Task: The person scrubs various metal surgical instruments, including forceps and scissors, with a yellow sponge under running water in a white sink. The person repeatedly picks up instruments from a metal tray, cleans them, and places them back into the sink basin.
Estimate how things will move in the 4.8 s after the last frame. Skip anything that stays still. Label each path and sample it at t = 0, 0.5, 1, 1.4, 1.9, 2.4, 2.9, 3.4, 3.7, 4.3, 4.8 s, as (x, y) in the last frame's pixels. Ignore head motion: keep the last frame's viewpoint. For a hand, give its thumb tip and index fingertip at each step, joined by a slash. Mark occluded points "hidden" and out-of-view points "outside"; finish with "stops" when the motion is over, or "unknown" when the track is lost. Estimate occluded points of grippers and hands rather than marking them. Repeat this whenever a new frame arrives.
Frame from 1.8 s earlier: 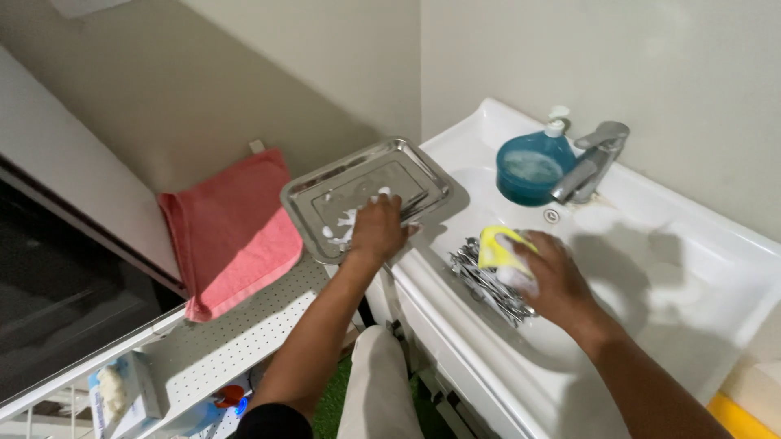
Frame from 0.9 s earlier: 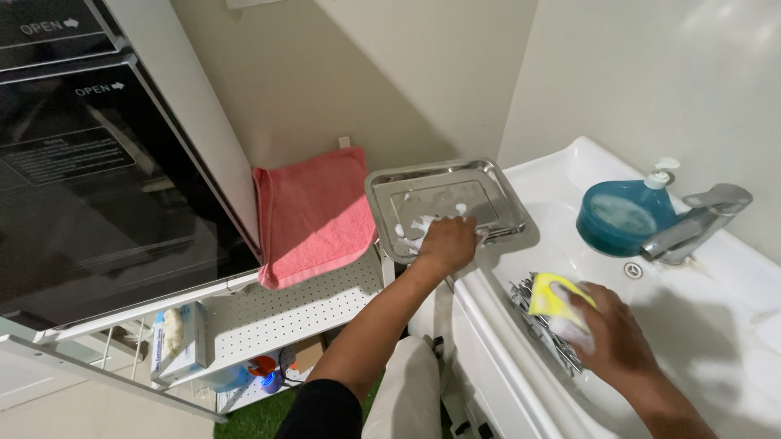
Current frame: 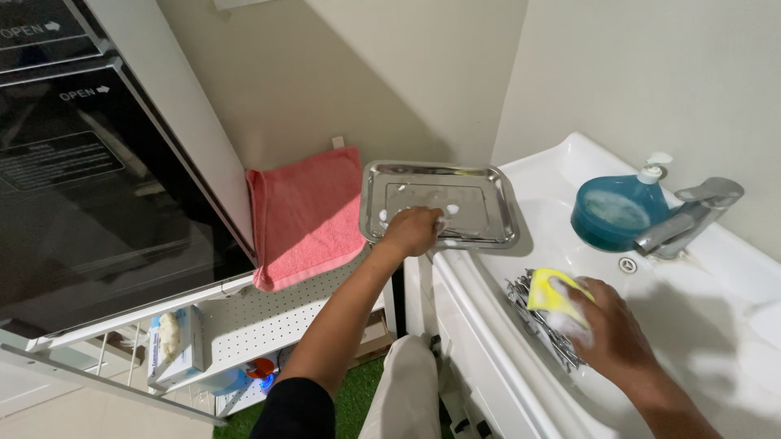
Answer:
yellow and green sponge: (555, 294) (556, 290) (600, 282) (627, 281) (604, 297) (647, 285) (672, 249) (633, 273) (630, 273) (608, 291) (689, 272)
metal tweezers: hidden (440, 207) (471, 188) (561, 250) (558, 280) (591, 302) (600, 280) (586, 293) (583, 290) (618, 271) (596, 264)
left hand: (436, 226)/(439, 220) (432, 207)/(433, 203) (468, 187)/(473, 171) (567, 258)/(574, 237) (570, 283)/(580, 276) (587, 308)/(600, 306) (587, 297)/(595, 284) (590, 310)/(604, 293) (596, 308)/(599, 295) (594, 309)/(606, 293) (590, 297)/(590, 284)
right hand: (571, 334)/(566, 285) (569, 333)/(574, 286) (613, 302)/(614, 268) (611, 301)/(647, 251) (599, 336)/(628, 274) (633, 324)/(686, 271) (676, 281)/(665, 248) (641, 316)/(633, 274) (643, 318)/(637, 273) (628, 320)/(599, 291) (694, 287)/(701, 250)

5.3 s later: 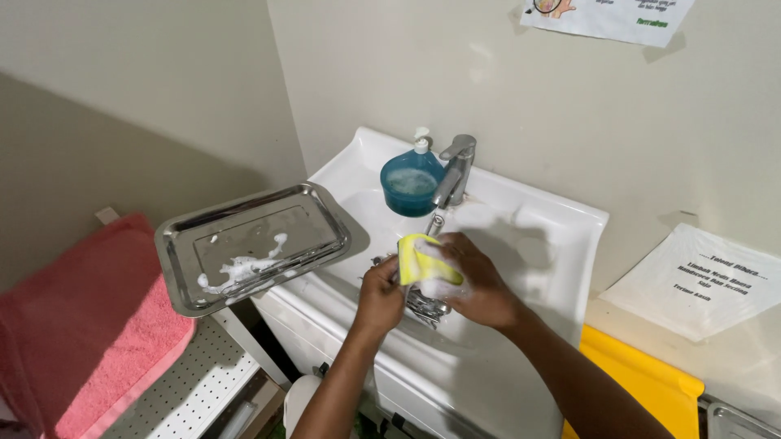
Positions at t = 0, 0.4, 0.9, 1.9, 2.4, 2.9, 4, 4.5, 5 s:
yellow and green sponge: (425, 261) (426, 263) (439, 251) (452, 218) (476, 210) (508, 201) (438, 309) (462, 278) (441, 280)
metal tweezers: (427, 234) (410, 275) (414, 269) (424, 258) (435, 253) (443, 246) (425, 258) (404, 257) (422, 249)
left hand: (415, 278)/(422, 260) (413, 281)/(421, 258) (417, 275)/(419, 256) (419, 276)/(421, 261) (413, 276)/(420, 256) (409, 284)/(416, 255) (418, 271)/(403, 245) (408, 267)/(414, 263) (417, 284)/(419, 273)
right hand: (433, 294)/(425, 245) (445, 286)/(418, 258) (456, 280)/(439, 237) (466, 248)/(446, 220) (492, 235)/(476, 204) (512, 225)/(509, 189) (455, 339)/(432, 292) (464, 297)/(460, 252) (442, 311)/(434, 267)

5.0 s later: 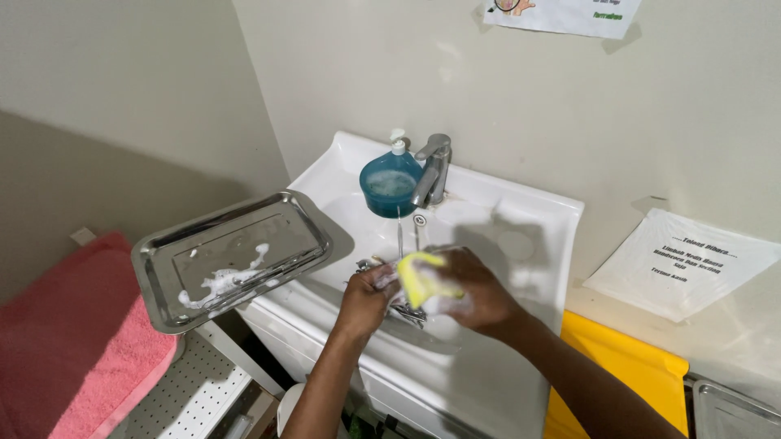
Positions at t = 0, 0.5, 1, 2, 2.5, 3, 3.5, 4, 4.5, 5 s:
yellow and green sponge: (423, 278) (436, 208) (418, 251) (415, 263) (413, 271) (417, 274) (415, 275) (414, 264) (472, 197) (460, 214)
metal tweezers: (405, 249) (417, 259) (406, 275) (406, 277) (408, 253) (412, 253) (413, 249) (409, 243) (407, 249) (381, 283)
left hand: (402, 284)/(404, 273) (413, 290)/(416, 275) (410, 285)/(414, 268) (406, 289)/(412, 273) (407, 289)/(411, 272) (408, 288)/(412, 271) (399, 280)/(403, 267) (397, 281)/(406, 270) (390, 277)/(395, 258) (362, 284)/(365, 284)
right hand: (427, 309)/(415, 266) (458, 230)/(425, 206) (444, 268)/(415, 235) (441, 276)/(417, 261) (437, 283)/(412, 274) (440, 290)/(412, 279) (440, 284)/(409, 280) (434, 277)/(405, 272) (462, 220)/(481, 193) (461, 239)/(468, 206)

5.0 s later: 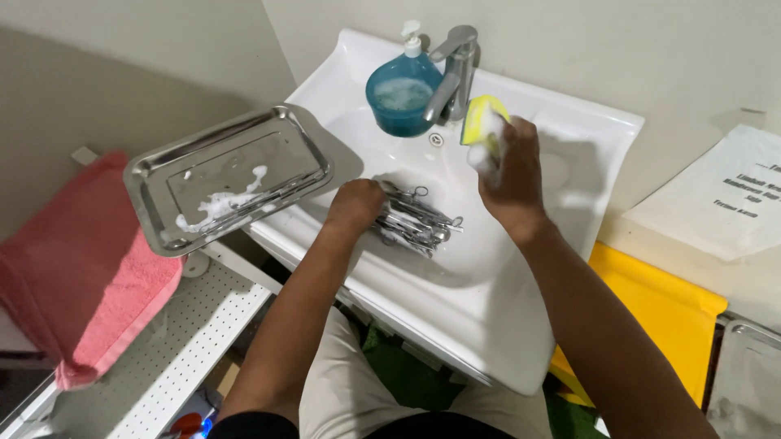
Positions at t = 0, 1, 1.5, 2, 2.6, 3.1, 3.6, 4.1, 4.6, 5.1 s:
yellow and green sponge: (484, 123) (433, 162) (430, 162) (403, 190) (327, 169) (341, 169) (361, 176) (371, 182) (348, 150) (339, 161)
steel tray: (228, 179) (228, 179) (228, 179) (227, 172) (216, 183) (209, 174) (238, 183) (250, 187) (229, 172) (218, 172)
left hand: (373, 201)/(376, 202) (333, 177)/(334, 172) (282, 208)/(261, 191) (287, 208)/(261, 190) (263, 218)/(259, 200) (268, 218)/(267, 207) (283, 240)/(284, 221) (287, 235)/(290, 221) (274, 215)/(275, 200) (260, 216)/(261, 204)
right hand: (483, 154)/(496, 114) (438, 183)/(442, 140) (438, 182)/(442, 145) (419, 219)/(414, 171) (339, 193)/(333, 153) (353, 190)/(332, 175) (353, 165)/(348, 176) (369, 173)/(361, 176) (341, 139)/(337, 145) (330, 150)/(326, 155)

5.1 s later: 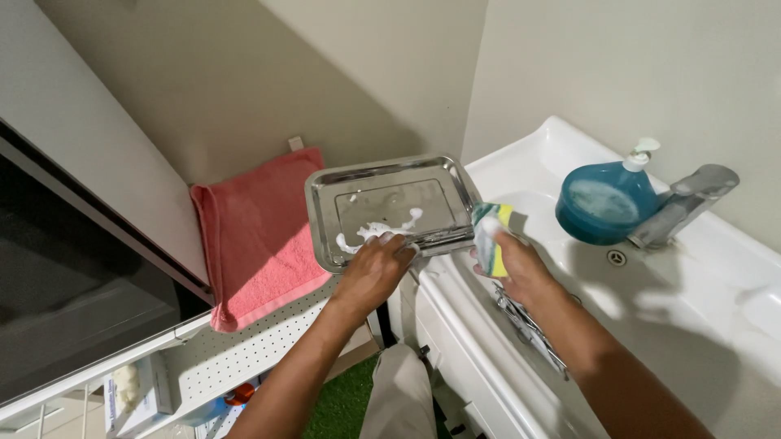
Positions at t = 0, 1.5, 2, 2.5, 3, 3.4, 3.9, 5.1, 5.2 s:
yellow and green sponge: (493, 239) (530, 234) (600, 306) (663, 269) (595, 316) (641, 287) (661, 274) (740, 257) (644, 325)
metal tweezers: hidden (459, 238) (576, 289) (583, 305) (576, 289) (577, 308) (589, 307) (604, 306) (577, 324)
left hand: (405, 263)/(410, 252) (457, 243)/(464, 240) (553, 312)/(583, 299) (562, 321)/(587, 306) (554, 324)/(576, 304) (569, 327)/(586, 308) (583, 333)/(588, 312) (581, 344)/(593, 319) (580, 340)/(591, 322)
right hand: (491, 227)/(481, 227) (528, 263)/(548, 223) (625, 349)/(600, 302) (655, 300)/(658, 262) (612, 343)/(591, 309) (655, 326)/(647, 287) (659, 312)/(649, 277) (760, 296)/(725, 250) (675, 359)/(646, 331)

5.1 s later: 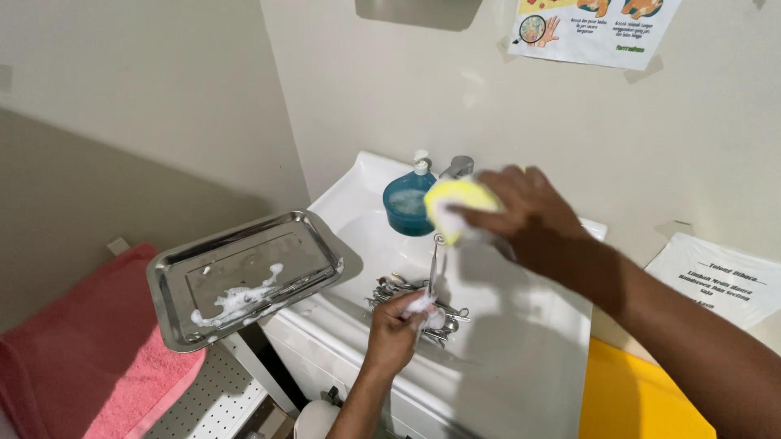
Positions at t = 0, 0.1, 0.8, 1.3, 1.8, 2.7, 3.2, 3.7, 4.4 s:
yellow and green sponge: (458, 207) (430, 274) (430, 292) (443, 281) (464, 309) (435, 312) (442, 313) (436, 311) (441, 294)
metal tweezers: (432, 278) (421, 301) (429, 270) (429, 299) (427, 265) (404, 251) (413, 260) (437, 275) (437, 271)
left hand: (429, 314)/(430, 292) (428, 312)/(430, 294) (426, 312)/(430, 288) (430, 312)/(435, 300) (391, 268)/(408, 262) (420, 276)/(378, 234) (416, 290)/(421, 274) (428, 317)/(439, 303) (430, 320)/(440, 307)
right hand: (479, 226)/(447, 206) (455, 287)/(431, 277) (468, 295)/(426, 298) (474, 288)/(442, 282) (484, 334)/(460, 265) (451, 351)/(431, 293) (454, 352)/(447, 282) (464, 324)/(431, 316) (475, 304)/(437, 299)

